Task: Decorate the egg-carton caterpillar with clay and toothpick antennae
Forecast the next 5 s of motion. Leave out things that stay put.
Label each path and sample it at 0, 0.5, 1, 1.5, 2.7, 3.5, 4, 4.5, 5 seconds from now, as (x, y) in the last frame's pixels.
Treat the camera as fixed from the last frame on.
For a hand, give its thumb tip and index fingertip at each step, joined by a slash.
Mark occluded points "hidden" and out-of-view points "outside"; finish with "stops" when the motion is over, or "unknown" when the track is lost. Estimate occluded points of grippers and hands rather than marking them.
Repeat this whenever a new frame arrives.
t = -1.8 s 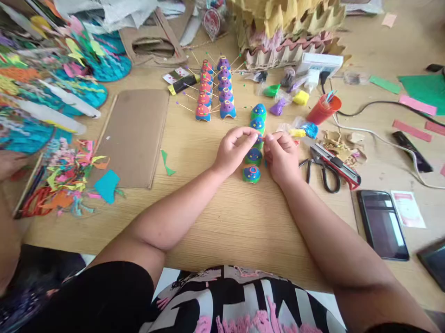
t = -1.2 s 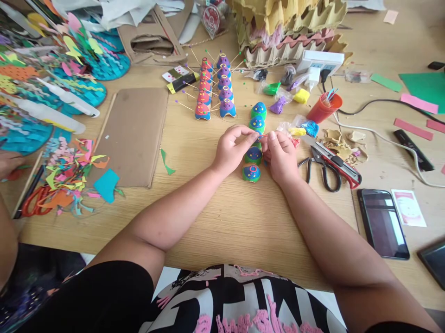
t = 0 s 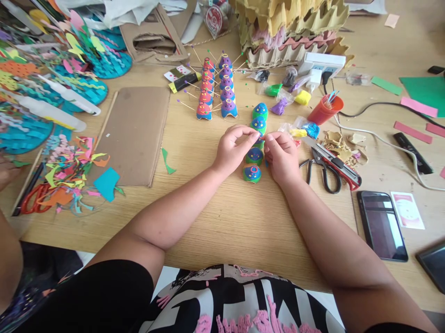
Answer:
small piece of red clay: (261, 137) (262, 136) (262, 136) (261, 137) (258, 147) (257, 147) (257, 145) (256, 145) (257, 141)
left hand: (259, 133)/(257, 137) (260, 133)/(257, 138) (260, 133)/(257, 138) (258, 133)/(256, 136) (252, 145)/(250, 149) (250, 147)/(250, 147) (251, 143)/(249, 147) (250, 144)/(249, 147) (252, 140)/(250, 146)
right hand: (268, 132)/(264, 141) (265, 134)/(263, 143) (268, 132)/(263, 143) (267, 133)/(264, 143) (258, 144)/(263, 152) (257, 144)/(262, 151) (254, 143)/(262, 150) (252, 143)/(262, 148) (256, 137)/(260, 146)

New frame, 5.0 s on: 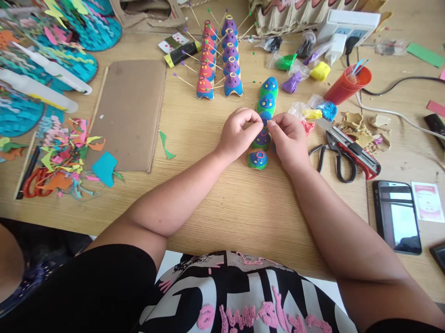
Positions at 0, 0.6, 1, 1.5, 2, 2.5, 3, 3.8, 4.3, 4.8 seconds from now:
small piece of red clay: (265, 123) (265, 129) (263, 129) (263, 128) (263, 127) (263, 129) (265, 123) (264, 116) (271, 119) (281, 129)
left hand: (260, 122)/(257, 129) (262, 107)/(258, 127) (263, 108)/(260, 127) (264, 110)/(261, 128) (264, 111)/(260, 127) (264, 110)/(259, 128) (265, 115)/(262, 126) (262, 114)/(261, 120) (272, 120)/(269, 119) (279, 134)/(275, 125)
right hand: (265, 117)/(268, 129) (287, 105)/(272, 133) (280, 108)/(268, 132) (279, 110)/(265, 133) (278, 112)/(264, 133) (279, 109)/(268, 135) (284, 108)/(268, 126) unknown

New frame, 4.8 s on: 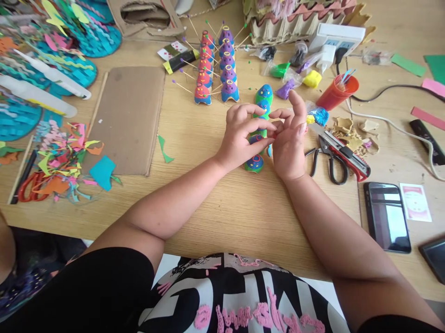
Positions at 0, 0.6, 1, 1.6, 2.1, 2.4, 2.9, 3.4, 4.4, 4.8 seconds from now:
small piece of red clay: (275, 133) (275, 134) (275, 135) (269, 124) stops
left hand: (273, 138)/(269, 130) (273, 139)/(269, 131) (272, 140)/(268, 133) (265, 125)/(263, 122) (262, 121)/(268, 120) (249, 109)/(257, 103) (253, 112)/(261, 111) (263, 122)/(267, 114) (268, 124)/(263, 126) (261, 116)/(262, 123)

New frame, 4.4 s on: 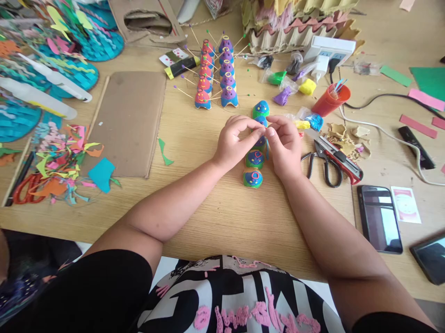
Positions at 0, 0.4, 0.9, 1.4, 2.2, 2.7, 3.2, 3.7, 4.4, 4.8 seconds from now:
small piece of red clay: (266, 129) (267, 128) (270, 127) (272, 126) (274, 124) (273, 124) (271, 124) (274, 124) (272, 124) (270, 123)
left hand: (266, 129)/(261, 131) (260, 122)/(261, 128) (257, 121)/(260, 125) stops
right hand: (269, 129)/(265, 120) (275, 123)/(267, 131) (274, 120)/(269, 133) (287, 114)/(275, 126) (279, 116)/(271, 125) (287, 115)/(269, 129) (274, 118)/(268, 124) (280, 115)/(269, 127) (292, 112)/(270, 138) (273, 119)/(268, 125)

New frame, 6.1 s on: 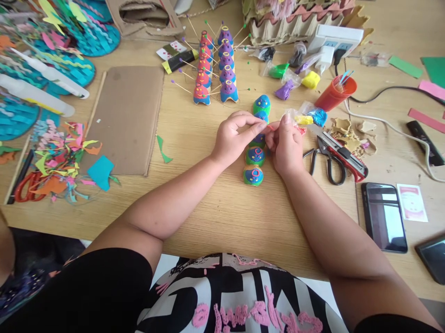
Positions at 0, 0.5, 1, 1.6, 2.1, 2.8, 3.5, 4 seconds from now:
left hand: (267, 123)/(263, 126) (263, 119)/(262, 124) (270, 127)/(267, 124) (260, 118)/(260, 120) (258, 115)/(262, 117) (261, 119)/(261, 120) (265, 124)/(264, 120) (260, 117)/(259, 119)
right hand: (288, 113)/(263, 131) (269, 119)/(267, 127) (269, 119)/(269, 130) (264, 124)/(264, 122) (264, 122)/(265, 128) (277, 116)/(264, 133) (265, 121)/(264, 129) (274, 117)/(264, 124)

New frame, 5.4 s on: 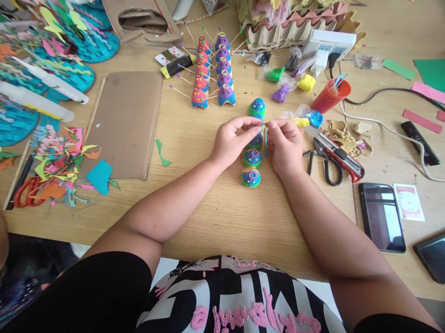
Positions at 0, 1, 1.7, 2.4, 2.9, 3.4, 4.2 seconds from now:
left hand: (262, 128)/(260, 122) (263, 129)/(260, 115) (262, 127)/(260, 126) (262, 124)/(258, 127) (255, 116)/(260, 125) (262, 122)/(260, 133) (263, 124)/(260, 128)

